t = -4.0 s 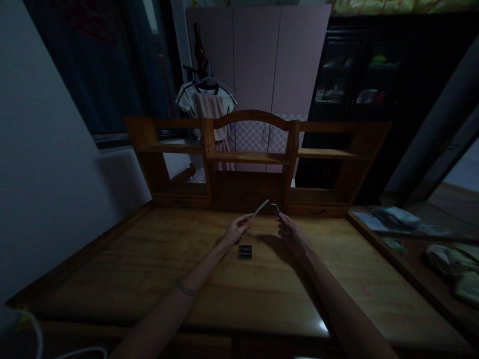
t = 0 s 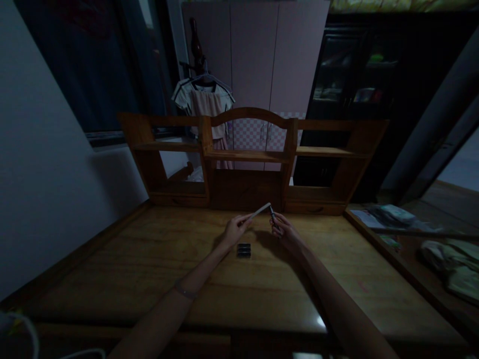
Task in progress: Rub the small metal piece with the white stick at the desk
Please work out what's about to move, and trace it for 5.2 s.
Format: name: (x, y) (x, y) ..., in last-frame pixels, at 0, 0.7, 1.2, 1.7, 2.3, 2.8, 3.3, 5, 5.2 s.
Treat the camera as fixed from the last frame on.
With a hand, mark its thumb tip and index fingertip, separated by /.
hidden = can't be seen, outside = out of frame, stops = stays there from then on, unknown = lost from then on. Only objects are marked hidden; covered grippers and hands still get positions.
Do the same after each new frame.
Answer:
white stick-shaped brush: (255, 214) (253, 213) (255, 217) (253, 217) (253, 214) (240, 212) (214, 260) (208, 267) (208, 267)
dark razor cartridge: (244, 245) (244, 245) (244, 245) (244, 245) (244, 245) (244, 245) (244, 245) (251, 226) (251, 228)
left hand: (251, 221)/(253, 215) (249, 220)/(251, 215) (252, 223)/(253, 217) (249, 222)/(251, 216) (250, 221)/(252, 217) (239, 215)/(239, 221) (220, 248)/(216, 252) (251, 227)/(250, 227) (251, 230)/(249, 230)
right hand: (276, 221)/(274, 216) (277, 220)/(277, 217) (276, 221)/(273, 216) (271, 224)/(267, 217) (275, 223)/(270, 215) (280, 218)/(275, 214) (282, 219)/(277, 216) (267, 223)/(266, 231) (267, 227)/(267, 234)

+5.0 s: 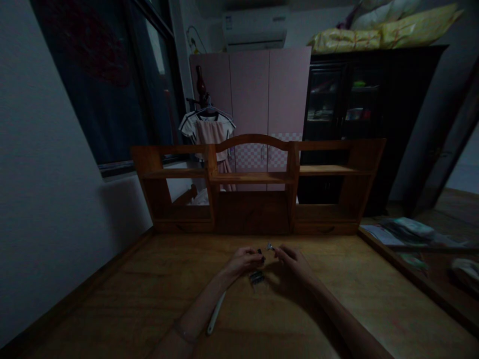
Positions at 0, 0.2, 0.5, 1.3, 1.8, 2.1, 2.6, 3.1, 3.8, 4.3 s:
metal razor handle: (278, 250) (280, 252) (278, 258) (274, 263) (273, 265) (274, 264) (275, 266) (274, 262) stops
left hand: (262, 255)/(260, 255) (262, 259)/(260, 259) (261, 259)/(258, 261) (260, 262)/(265, 252) (261, 263)/(266, 253) (262, 263)/(266, 253) (264, 265)/(268, 255) (264, 260)/(268, 254) (263, 258)/(267, 254) (261, 255)/(263, 254)
right hand: (278, 250)/(278, 259) (280, 255)/(280, 263) (278, 256)/(281, 268) (275, 261)/(280, 273) (273, 262)/(279, 274) (273, 263)/(279, 274) (273, 265)/(277, 275) (276, 258)/(276, 271) (275, 261)/(279, 270) (275, 260)/(275, 266)

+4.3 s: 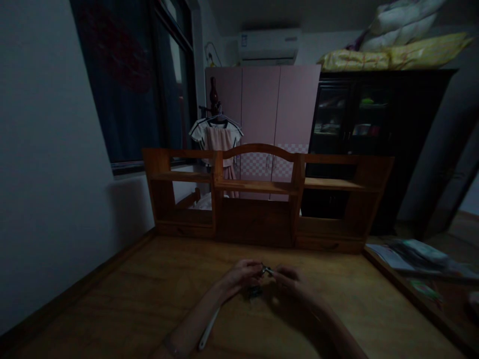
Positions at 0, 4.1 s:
metal razor handle: (275, 274) outside
dark razor cartridge: (265, 269) (404, 344)
left hand: (261, 267)/(264, 267) (254, 352)/outside
right hand: (276, 274)/(275, 280) (251, 334)/outside

